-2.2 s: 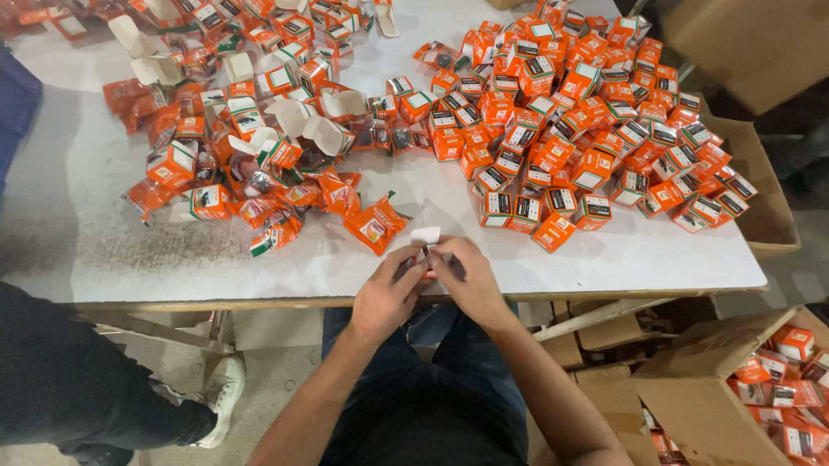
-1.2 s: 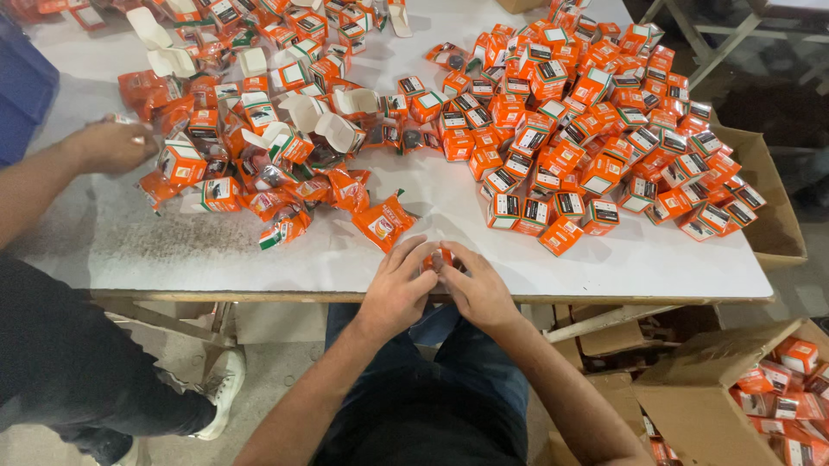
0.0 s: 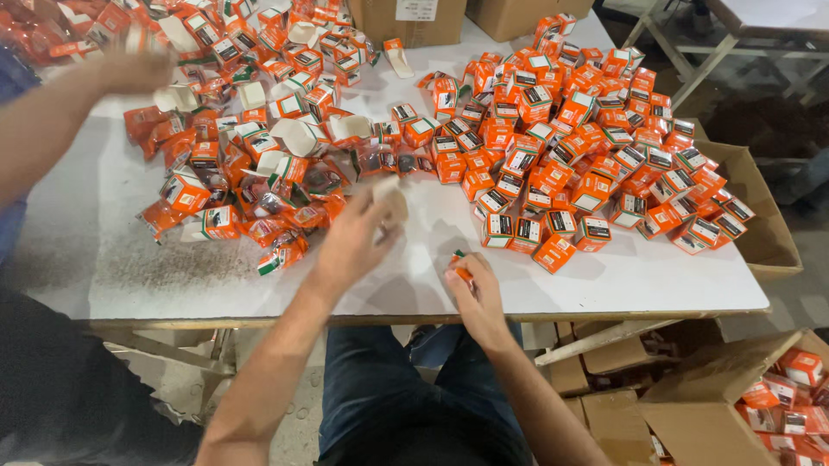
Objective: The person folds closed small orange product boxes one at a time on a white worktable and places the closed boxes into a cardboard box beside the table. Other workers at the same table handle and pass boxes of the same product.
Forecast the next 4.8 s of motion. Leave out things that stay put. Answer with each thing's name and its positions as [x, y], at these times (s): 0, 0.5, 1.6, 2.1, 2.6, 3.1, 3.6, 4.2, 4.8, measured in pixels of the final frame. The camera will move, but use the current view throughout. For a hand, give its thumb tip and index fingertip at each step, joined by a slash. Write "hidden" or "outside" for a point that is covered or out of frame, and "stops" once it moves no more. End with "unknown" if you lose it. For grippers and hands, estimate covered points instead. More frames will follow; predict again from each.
small orange product box: [386, 203] [427, 277] [423, 268] [416, 273] [427, 263] [427, 262] [434, 277] [426, 276] [432, 279]
orange plastic part packet: [461, 269] [463, 274] [465, 261] [431, 266] [429, 269] [428, 265] hidden hidden hidden
left hand: [396, 234]/[391, 215] [424, 306]/[418, 275] [428, 290]/[420, 255] [430, 289]/[418, 255] [429, 291]/[418, 262] [427, 289]/[424, 275] [429, 294]/[415, 276] [427, 294]/[425, 278] [425, 294]/[426, 282]
right hand: [452, 276]/[450, 272] [447, 267]/[453, 257] [463, 280]/[480, 250] [431, 269]/[432, 252] [428, 264]/[442, 239] [442, 274]/[440, 256] [437, 280]/[432, 257] [435, 292]/[423, 271] [438, 295]/[434, 283]

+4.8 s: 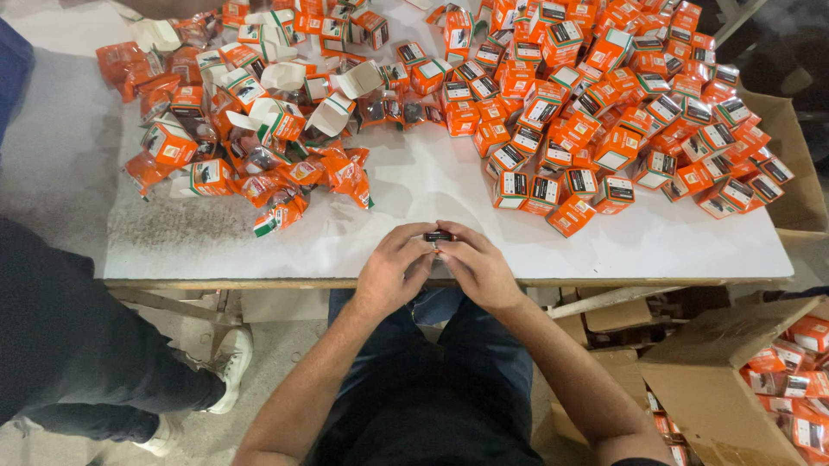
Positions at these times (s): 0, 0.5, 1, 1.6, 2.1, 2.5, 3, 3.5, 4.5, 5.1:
small orange product box: [438, 241] [529, 114] hidden hidden hidden hidden hidden hidden hidden hidden
small orange product box: [332, 116] [332, 116] [318, 139] [424, 236] [424, 244] [428, 234] [426, 234] [426, 238] [435, 246] [434, 250]
orange plastic part packet: [347, 175] [347, 175] [383, 228] [451, 230] [449, 231] [471, 249] [431, 238] [426, 248] hidden hidden
left hand: [429, 257]/[431, 245] [333, 150]/[323, 132] [333, 165]/[305, 156] [413, 266]/[421, 234] [421, 278]/[408, 250] [428, 261]/[421, 219] [434, 262]/[426, 226] [430, 268]/[419, 238] [427, 272]/[422, 248] [430, 271]/[417, 235]
right hand: [444, 258]/[440, 245] [455, 209]/[480, 171] [379, 237]/[382, 217] [435, 233]/[442, 213] [440, 228]/[442, 216] [459, 263]/[482, 224] [446, 257]/[437, 230] [432, 242]/[428, 231] [441, 252]/[453, 225] [440, 258]/[435, 243]

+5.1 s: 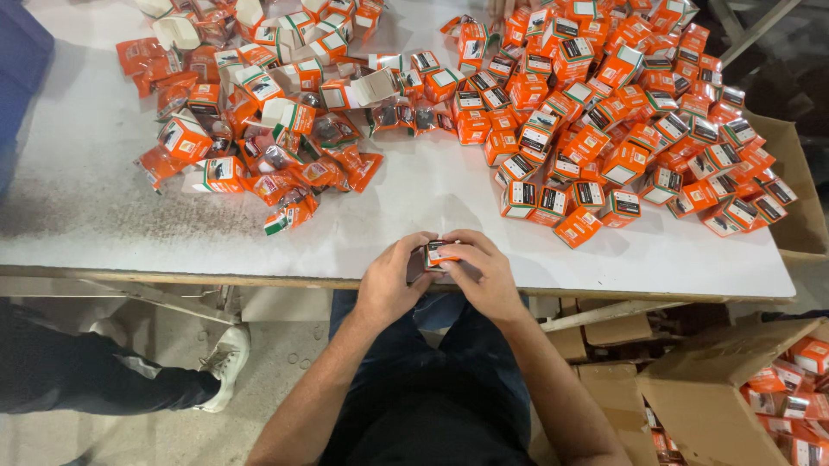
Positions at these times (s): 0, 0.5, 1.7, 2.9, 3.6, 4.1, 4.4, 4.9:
small orange product box: [288, 116] [288, 116] [299, 86] [423, 231] [429, 233] stops
orange plastic part packet: [319, 172] [319, 172] hidden hidden [432, 229] [435, 239] stops
left hand: [435, 276]/[424, 239] [412, 261]/[417, 235] [317, 99]/[325, 88] [425, 255]/[421, 221] [428, 257]/[420, 218] [434, 262]/[429, 232] [430, 264]/[427, 226] [429, 260]/[414, 231]
right hand: [445, 264]/[441, 248] [453, 265]/[448, 246] [430, 260]/[413, 242] [452, 245]/[448, 220] [435, 260]/[430, 222] [438, 248]/[440, 225] [441, 252]/[437, 236] [433, 246]/[452, 212]

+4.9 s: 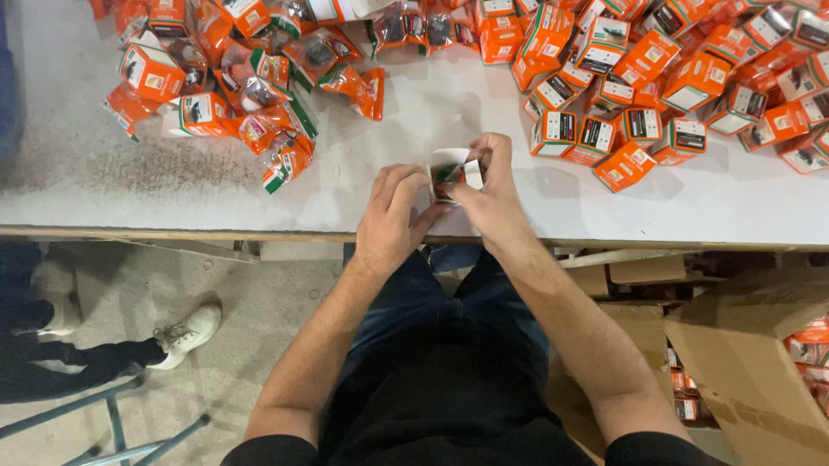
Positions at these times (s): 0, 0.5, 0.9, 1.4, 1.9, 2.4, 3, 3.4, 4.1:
small orange product box: [452, 177] [463, 175] [464, 174] [463, 186] [457, 188] [496, 137] [517, 108] stops
small orange product box: [203, 114] [203, 114] [203, 114] [203, 114] [203, 114] [203, 114] [203, 114] [202, 125] [477, 188]
orange plastic part packet: [288, 162] [288, 162] [288, 162] [288, 162] [288, 162] [288, 162] [428, 201] [463, 200] [523, 202]
left hand: [445, 208]/[428, 176] [446, 212]/[453, 180] [447, 212]/[451, 186] [453, 211]/[443, 190] [454, 211]/[440, 183] [412, 197]/[409, 166] [334, 143]/[329, 121] [213, 115]/[178, 99] [453, 213]/[461, 195]
right hand: [450, 190]/[472, 149] [470, 198]/[480, 159] [468, 197]/[470, 166] [476, 189]/[472, 168] [464, 196]/[466, 180] [509, 167]/[514, 140] [423, 207]/[422, 179] [472, 189]/[456, 163] [504, 183]/[501, 167]

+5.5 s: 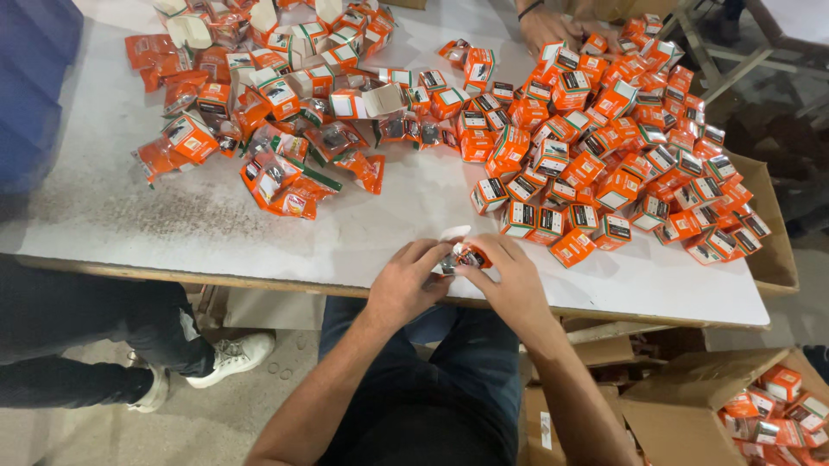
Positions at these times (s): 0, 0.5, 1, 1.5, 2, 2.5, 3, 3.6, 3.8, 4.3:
small orange product box: [448, 256] [450, 255] [451, 259] [452, 252] [452, 264] [451, 263] [490, 232] hidden hidden hidden
orange plastic part packet: [469, 256] [452, 260] [448, 263] [453, 254] hidden hidden hidden hidden hidden hidden
orange plastic part packet: [364, 171] [364, 171] [364, 171] [364, 171] [364, 171] [364, 171] [364, 171] [433, 236] [434, 261] [459, 265]
left hand: [443, 280]/[448, 244] [446, 281]/[440, 244] [441, 288]/[442, 247] [444, 277]/[446, 260] [448, 283]/[434, 261] [444, 282]/[442, 267] [429, 259]/[432, 233] [429, 222]/[429, 201] [411, 129]/[408, 100] [407, 79]/[402, 48]
right hand: [459, 269]/[469, 241] [469, 258]/[462, 247] [445, 289]/[456, 253] [466, 272]/[471, 242] [460, 272]/[458, 246] [454, 276]/[447, 257] [488, 256]/[498, 231] [419, 261]/[438, 210] [418, 271]/[430, 258] [463, 251]/[453, 226]

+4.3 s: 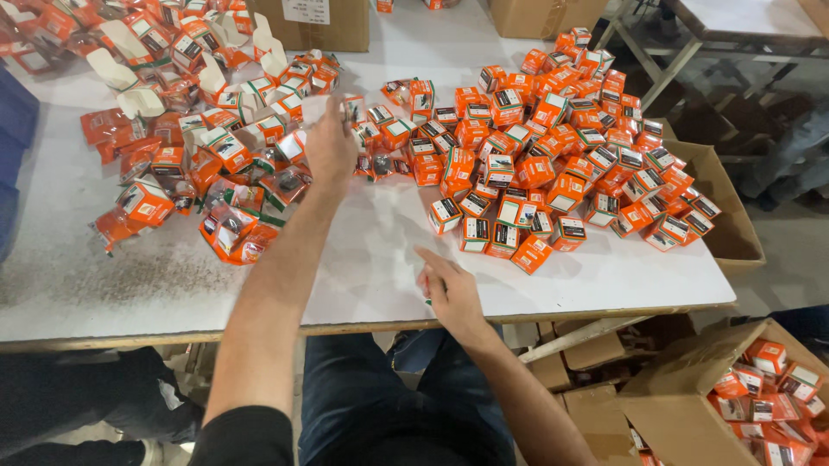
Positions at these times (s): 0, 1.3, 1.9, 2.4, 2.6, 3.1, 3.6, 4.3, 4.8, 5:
small orange product box: [320, 111] [411, 257] [412, 281] [414, 275] [412, 279] [416, 275] [421, 276] [423, 278] stops
orange plastic part packet: [427, 287] [433, 268] [452, 281] [453, 293] [427, 279] [416, 278] [418, 276] hidden hidden hidden
left hand: [355, 118]/[345, 91] [381, 284]/[391, 271] [403, 316]/[402, 301] [411, 304]/[405, 261] [415, 305]/[407, 257] [415, 305]/[415, 263] [417, 301]/[407, 271] [416, 305]/[415, 289] [416, 307]/[404, 283] [415, 306]/[412, 290]
right hand: [431, 272]/[418, 250] [415, 264]/[421, 252] [432, 271]/[436, 266] [445, 309]/[464, 271] [432, 299]/[432, 270] [416, 285]/[421, 267] [422, 298]/[421, 275] [427, 285]/[431, 266] [426, 298]/[424, 282] [427, 300]/[424, 284]

